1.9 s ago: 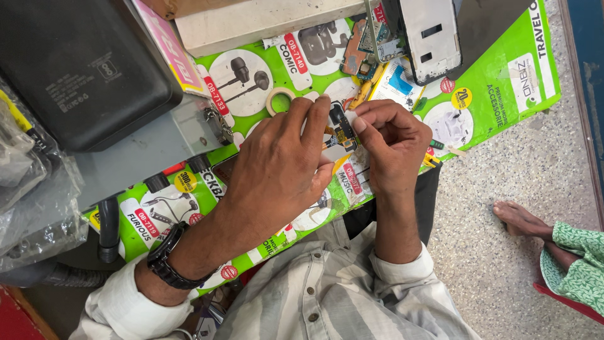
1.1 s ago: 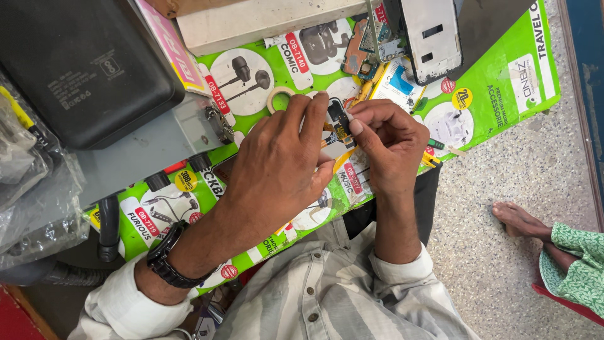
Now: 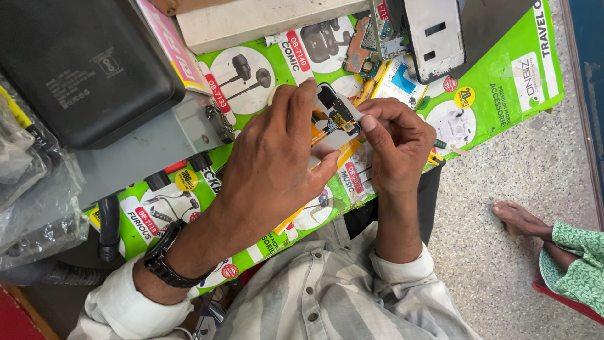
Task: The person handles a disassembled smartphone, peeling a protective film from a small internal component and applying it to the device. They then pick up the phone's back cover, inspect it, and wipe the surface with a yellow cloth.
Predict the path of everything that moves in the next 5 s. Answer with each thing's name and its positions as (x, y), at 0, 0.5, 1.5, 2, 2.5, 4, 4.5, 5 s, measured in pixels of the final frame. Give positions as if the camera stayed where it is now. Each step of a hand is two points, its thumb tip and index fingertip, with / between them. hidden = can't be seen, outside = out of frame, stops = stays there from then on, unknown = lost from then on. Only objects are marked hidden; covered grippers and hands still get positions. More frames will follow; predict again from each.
phone display panel with orange flex cable: (323, 132) (324, 131) (325, 132) (324, 131) (324, 131) (325, 137) (325, 137) (310, 161)
small strip of translucent white tape: (351, 109) (353, 107) (356, 107) (356, 107) (355, 107) (356, 108) (357, 108) (369, 102)
left hand: (332, 155)/(311, 85) (333, 155)/(315, 85) (333, 154)/(318, 84) (331, 153)/(316, 83) (331, 151)/(317, 83) (329, 158)/(320, 87) (328, 157)/(321, 87) (348, 162)/(304, 83)
right hand: (366, 120)/(368, 114) (369, 119)/(369, 114) (373, 116)/(373, 114) (373, 118)/(372, 115) (370, 119)/(371, 115) (378, 119)/(376, 111) (376, 118)/(378, 108) (388, 114)/(387, 106)

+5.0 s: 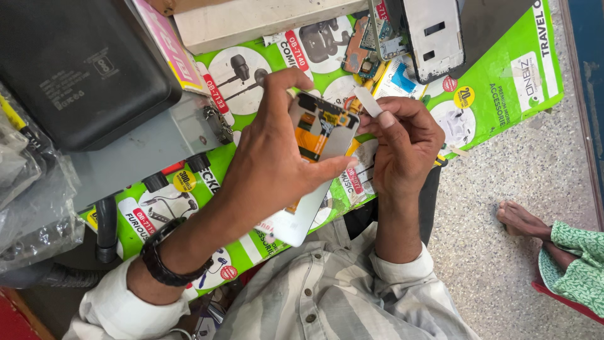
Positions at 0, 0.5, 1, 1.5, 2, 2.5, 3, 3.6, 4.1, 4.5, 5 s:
phone display panel with orange flex cable: (310, 161) (313, 166) (305, 170) (297, 183) (275, 198) (280, 198) stops
small strip of translucent white tape: (368, 102) (353, 108) (344, 113) (341, 123) (342, 137) (334, 143) stops
left hand: (347, 162)/(303, 83) (344, 139)/(342, 103) (339, 120)/(336, 108) (339, 135)/(335, 118) (328, 185)/(330, 83) (335, 187)/(332, 91) (336, 186)/(334, 95) (336, 186)/(334, 93) (334, 185)/(333, 94) (332, 183)/(334, 93) (336, 180)/(334, 88)
right hand: (388, 114)/(386, 106) (372, 122)/(372, 114) (362, 127)/(362, 117) (348, 129)/(351, 119) (350, 139)/(350, 134) (341, 146)/(345, 142) (339, 142)/(345, 140) (339, 145)/(344, 139) (337, 145)/(343, 139) (338, 147)/(342, 140) (337, 150)/(339, 138)

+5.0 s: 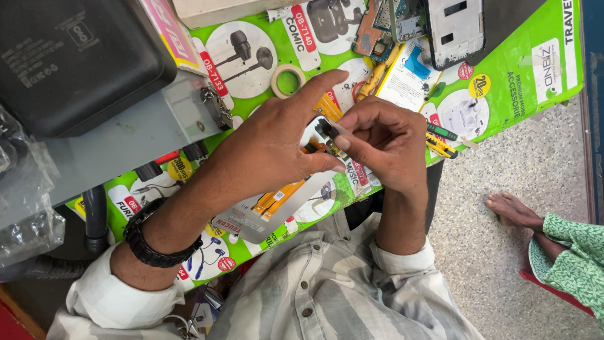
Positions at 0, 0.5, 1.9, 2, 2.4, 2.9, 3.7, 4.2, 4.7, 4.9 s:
phone display panel with orange flex cable: (283, 185) (294, 171) (296, 172) (296, 172) (291, 183) (287, 190) (286, 193) (284, 195) (281, 194) (282, 189)
small strip of translucent white tape: (338, 129) (344, 115) (343, 122) (348, 125) (345, 139) (341, 150) (339, 155) (337, 155) (334, 151) (332, 149)
left hand: (343, 171)/(346, 70) (344, 148)/(338, 51) (347, 157)/(339, 108) (341, 162)/(340, 95) (344, 179)/(353, 84) (343, 188)/(363, 85) (337, 191)/(359, 99) (338, 190)/(360, 95) (336, 187)/(360, 80) (333, 184)/(354, 79)
right hand: (344, 138)/(346, 125) (362, 130)/(359, 115) (364, 132)/(362, 122) (379, 133)/(365, 120) (370, 133)/(354, 135) (350, 149)/(348, 141) (347, 154)/(342, 146) (345, 150)/(345, 147) (345, 152)/(345, 131) (345, 153)/(348, 124)

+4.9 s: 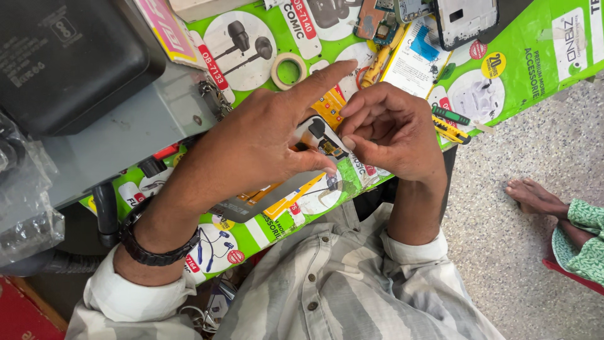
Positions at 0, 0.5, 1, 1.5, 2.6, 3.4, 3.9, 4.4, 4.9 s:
phone display panel with orange flex cable: (281, 180) (289, 179) (289, 187) (287, 187) (294, 182) (291, 182) (295, 197) (291, 201) (300, 184)
small strip of translucent white tape: (334, 137) (337, 138) (339, 141) (336, 139) (336, 140) (334, 134) (343, 143) (337, 144) (343, 125)
left hand: (335, 174)/(353, 61) (338, 177)/(352, 57) (340, 177)/(358, 67) (339, 175)/(355, 62) (338, 174)/(354, 60) (335, 165)/(350, 56) (346, 168)/(368, 66) (346, 170)/(360, 72) (349, 158)/(346, 41)
right hand: (348, 141)/(351, 110) (359, 134)/(354, 112) (345, 139)/(343, 129) (339, 149)/(345, 133) (355, 144)/(349, 130) (348, 137)/(355, 95) (342, 128)/(373, 71) (341, 138)/(361, 82) (371, 112)/(374, 71)

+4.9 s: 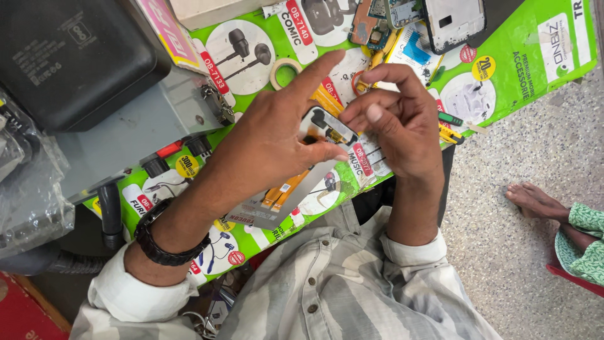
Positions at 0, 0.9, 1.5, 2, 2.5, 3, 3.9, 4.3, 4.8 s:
phone display panel with orange flex cable: (295, 172) (314, 134) (324, 134) (302, 156) (264, 182) stops
small strip of translucent white tape: (339, 127) (319, 57) (363, 64) hidden hidden hidden hidden hidden hidden
silver phone frame with black edges: (455, 20) (455, 20) (455, 20) (455, 20) (455, 20) outside (270, 60) (292, 94) (284, 118)
left hand: (345, 160)/(340, 50) (351, 91)/(322, 16) (349, 63)/outside (346, 65)/(333, 40) (332, 57)/(323, 42) (321, 43)/(287, 4) (190, 13)/outside outside outside
right hand: (366, 116)/(368, 78) (382, 118)/(397, 50) (341, 131)/(379, 57) (325, 150)/(355, 103) (428, 32)/outside outside (425, 151)/(486, 158) (312, 192)/(293, 142) (334, 152)/(310, 101)

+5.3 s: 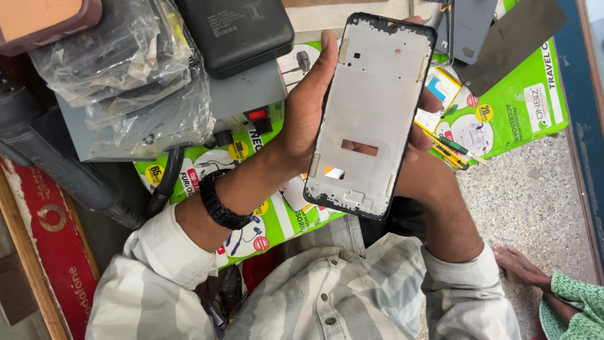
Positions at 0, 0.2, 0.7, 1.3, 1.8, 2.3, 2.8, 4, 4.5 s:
phone display panel with orange flex cable: (297, 193) (297, 193) hidden hidden (379, 216) (477, 106) (479, 136) (410, 130) (455, 133)
silver phone frame with black edges: (369, 115) (370, 119) (370, 139) (373, 151) (360, 113) (390, 93) (410, 95) (443, 106) (440, 118)
left hand: (319, 32)/(410, 37) (325, 34)/(415, 44) (338, 43)/(428, 64) (346, 44)/(439, 92) (332, 37)/(406, 80) (360, 49)/(375, 21) (384, 82)/(371, 28) (401, 133)/(408, 48) (407, 136)/(412, 68)
right hand: (361, 166)/(352, 140) (365, 173)/(355, 146) (374, 178)/(370, 147) (386, 172)/(379, 150) (419, 219)/(411, 205) (510, 137)/(486, 89) (422, 170)/(480, 119) (385, 176)/(422, 111) (421, 180)/(457, 107)

